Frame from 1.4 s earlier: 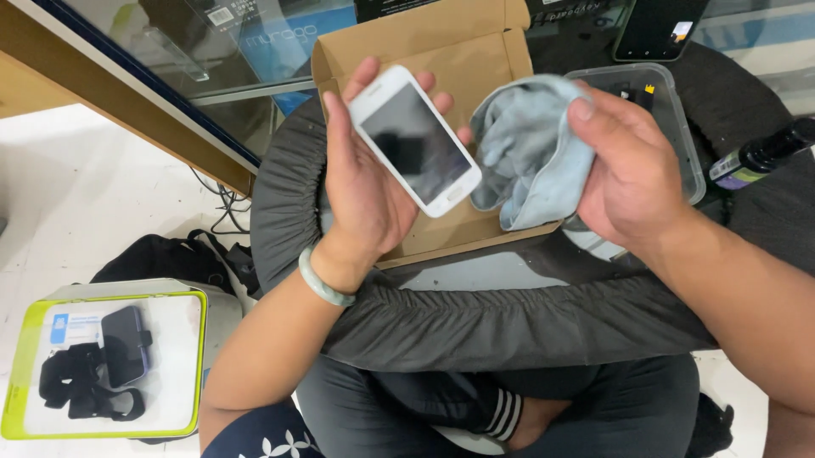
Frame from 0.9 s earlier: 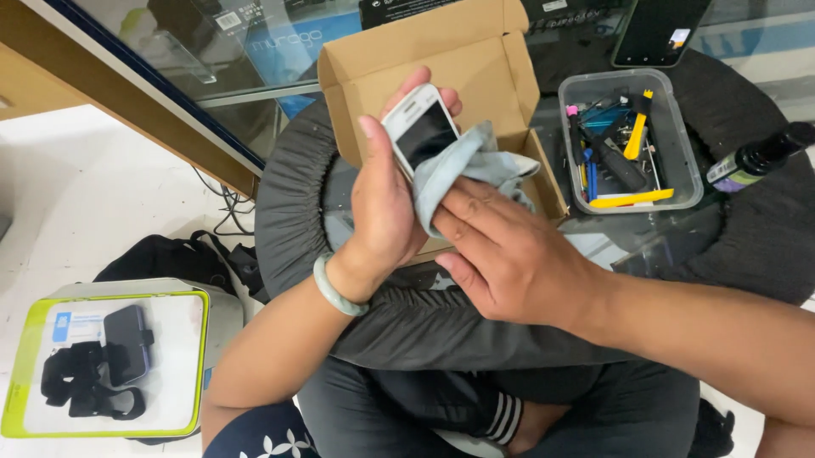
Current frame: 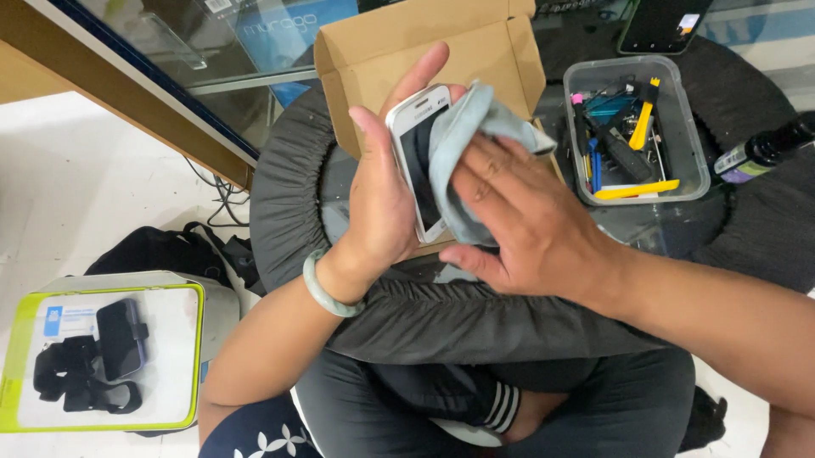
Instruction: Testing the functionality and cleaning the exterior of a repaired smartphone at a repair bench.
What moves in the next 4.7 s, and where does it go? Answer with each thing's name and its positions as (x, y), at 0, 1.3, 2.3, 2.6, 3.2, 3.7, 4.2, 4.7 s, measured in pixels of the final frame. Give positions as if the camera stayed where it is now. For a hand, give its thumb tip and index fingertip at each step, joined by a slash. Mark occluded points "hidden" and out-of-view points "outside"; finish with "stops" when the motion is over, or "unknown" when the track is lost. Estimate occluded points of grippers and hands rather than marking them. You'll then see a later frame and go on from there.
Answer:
white smartphone: (430, 163) (438, 173) (368, 123) (389, 125) (427, 143) (371, 117) (402, 135) (409, 143)
light blue cleaning cloth: (479, 153) (467, 140) (446, 170) (444, 176) (454, 159) (455, 164) (526, 155) (527, 162)
left hand: (354, 110)/(439, 55) (375, 96)/(459, 61) (279, 77)/(338, 34) (303, 81)/(369, 39) (356, 99)/(428, 68) (276, 76)/(333, 21) (294, 89)/(384, 38) (308, 95)/(402, 52)
right hand: (440, 253)/(440, 158) (412, 284)/(418, 166) (423, 281)/(421, 173) (420, 291)/(417, 185) (419, 298)/(422, 180) (444, 236)/(422, 170) (589, 85)/(514, 111) (618, 74)/(498, 116)

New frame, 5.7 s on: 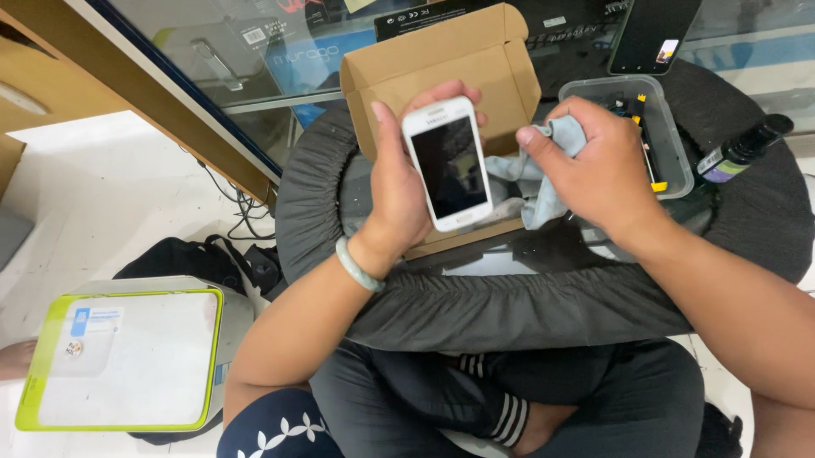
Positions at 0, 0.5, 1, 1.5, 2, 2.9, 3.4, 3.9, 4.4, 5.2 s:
white smartphone: (448, 164) (464, 174) (468, 188) (446, 156) (456, 187) (421, 147) (424, 159) (457, 173) (456, 184) (454, 146)
light blue cleaning cloth: (539, 172) (514, 138) (491, 157) (470, 168) (474, 161) (465, 182) (481, 168) (484, 158) (495, 149) (478, 167)
left hand: (378, 103)/(460, 88) (410, 109)/(476, 105) (418, 113)/(481, 109) (373, 101)/(454, 90) (382, 111)/(474, 93) (353, 90)/(427, 79) (351, 94)/(422, 73) (400, 98)/(476, 81) (371, 122)/(480, 96) (357, 94)/(421, 66)
right hand: (523, 132)/(551, 145) (498, 180)/(500, 134) (456, 212)/(452, 157) (442, 268)/(430, 184) (447, 265)/(438, 167) (448, 288)/(429, 208) (449, 260)/(444, 179) (458, 257)/(446, 170) (454, 256)/(451, 156) (475, 181)/(484, 146)

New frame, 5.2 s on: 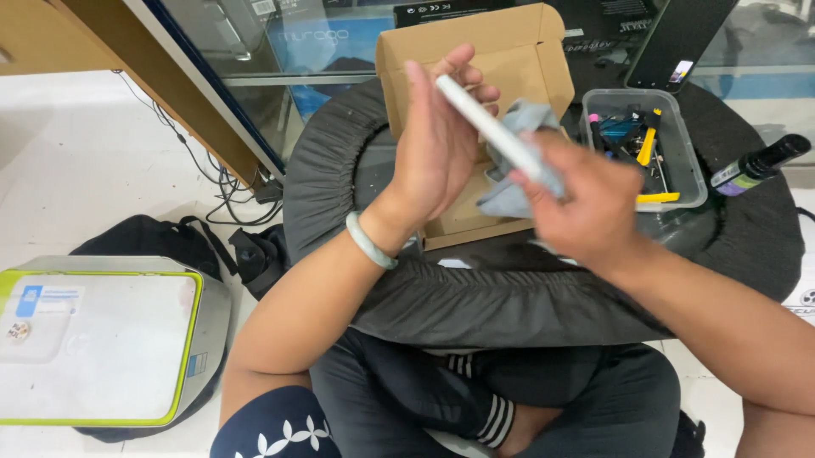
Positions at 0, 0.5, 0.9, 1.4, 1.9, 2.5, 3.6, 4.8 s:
white smartphone: (498, 135) (509, 131) (491, 126) (470, 125) (491, 143) (513, 168) (504, 163) (546, 131)
light blue cleaning cloth: (520, 159) (558, 183) (555, 148) (509, 158) (510, 171) (547, 150) (537, 177) (561, 168)
left hand: (405, 70)/(471, 50) (501, 115)/(521, 46) (399, 82)/(499, 87) (380, 87)/(483, 66) (429, 136)/(526, 96) (520, 233)/(502, 45) (548, 260)/(551, 110) (522, 128)/(513, 103)
right hand: (515, 173)/(530, 138) (547, 173)/(570, 148) (556, 166)/(555, 124) (460, 253)/(461, 190) (478, 262)/(484, 180) (533, 236)/(531, 143) (542, 190)/(558, 132) (607, 137)/(598, 121)

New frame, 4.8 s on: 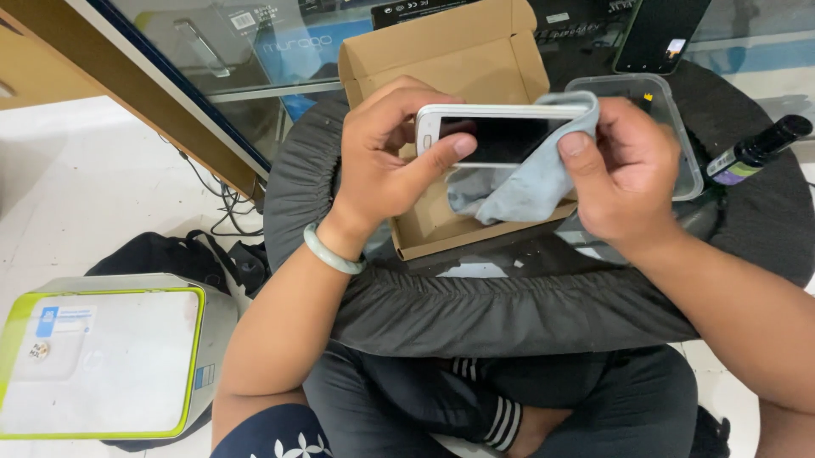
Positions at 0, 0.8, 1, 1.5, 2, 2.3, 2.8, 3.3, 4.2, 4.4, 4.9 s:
white smartphone: (503, 136) (495, 136) (504, 132) (520, 139) (491, 103) (478, 97) (467, 118) (457, 134) (463, 140) (462, 140) (477, 158)
light blue cleaning cloth: (528, 172) (511, 168) (547, 129) (566, 142) (550, 142) (536, 142) (494, 136) (473, 156) (476, 147) (477, 154) (506, 155)
left hand: (470, 137)/(459, 110) (434, 151)/(465, 119) (475, 165)/(479, 139) (525, 222)/(502, 88) (475, 121)/(477, 123) (474, 136)/(476, 78) (437, 104)/(504, 95) (432, 124)/(461, 50) (428, 110)/(462, 55) (429, 113)/(461, 59) (474, 150)/(481, 67)
right hand: (570, 137)/(565, 118) (562, 148)/(551, 117) (581, 145)/(577, 68) (557, 147)/(575, 66) (589, 111)/(582, 83) (575, 129)/(573, 72) (463, 209)/(477, 122) (437, 246)/(444, 159) (441, 233)/(458, 143) (446, 241)/(462, 153) (509, 192)/(512, 127)

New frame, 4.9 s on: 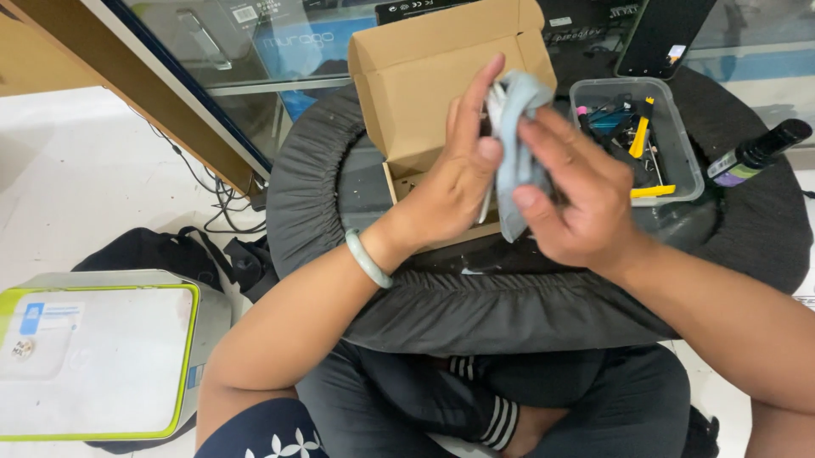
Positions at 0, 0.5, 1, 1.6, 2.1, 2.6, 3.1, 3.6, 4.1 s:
white smartphone: (492, 153) (481, 147) (407, 118) (428, 132) (448, 121) (484, 143) (500, 170) (490, 146) (436, 93)
light blue cleaning cloth: (520, 150) (515, 159) (480, 168) (477, 169) (494, 141) (526, 119) (544, 129) (540, 114) (473, 140)
left hand: (491, 144)/(496, 63) (467, 122)/(477, 57) (354, 75)/(381, 39) (383, 86)/(411, 50) (411, 79)/(475, 46) (491, 128)/(501, 93) (526, 202)/(529, 158) (517, 173)/(521, 129) (405, 60)/(455, 73)
right hand: (522, 187)/(526, 123) (527, 187)/(519, 127) (467, 234)/(460, 173) (473, 229)/(467, 171) (472, 218)/(471, 145) (499, 198)/(509, 111) (520, 244)/(528, 149) (527, 233)/(544, 137) (466, 227)/(465, 158)

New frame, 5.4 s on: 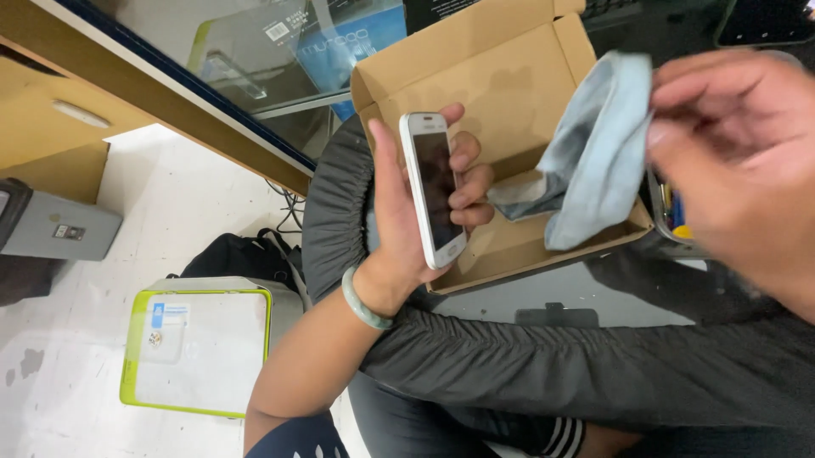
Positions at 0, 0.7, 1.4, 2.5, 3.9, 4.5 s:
white smartphone: (433, 190) (464, 162) (497, 215) (487, 230) (493, 243) (515, 253)
light blue cleaning cloth: (590, 153) (593, 146) (521, 182) (510, 239) (539, 222) (553, 222)
left hand: (373, 123)/(458, 115) (417, 120)/(485, 106) (475, 161)/(520, 115) (459, 167)/(508, 151) (520, 317)/(489, 142) (525, 275)/(513, 172)
right hand: (648, 121)/(663, 97) (656, 106)/(634, 83) (529, 230)/(498, 211) (521, 318)/(486, 300) (570, 271)/(540, 255) (600, 222)/(554, 230)

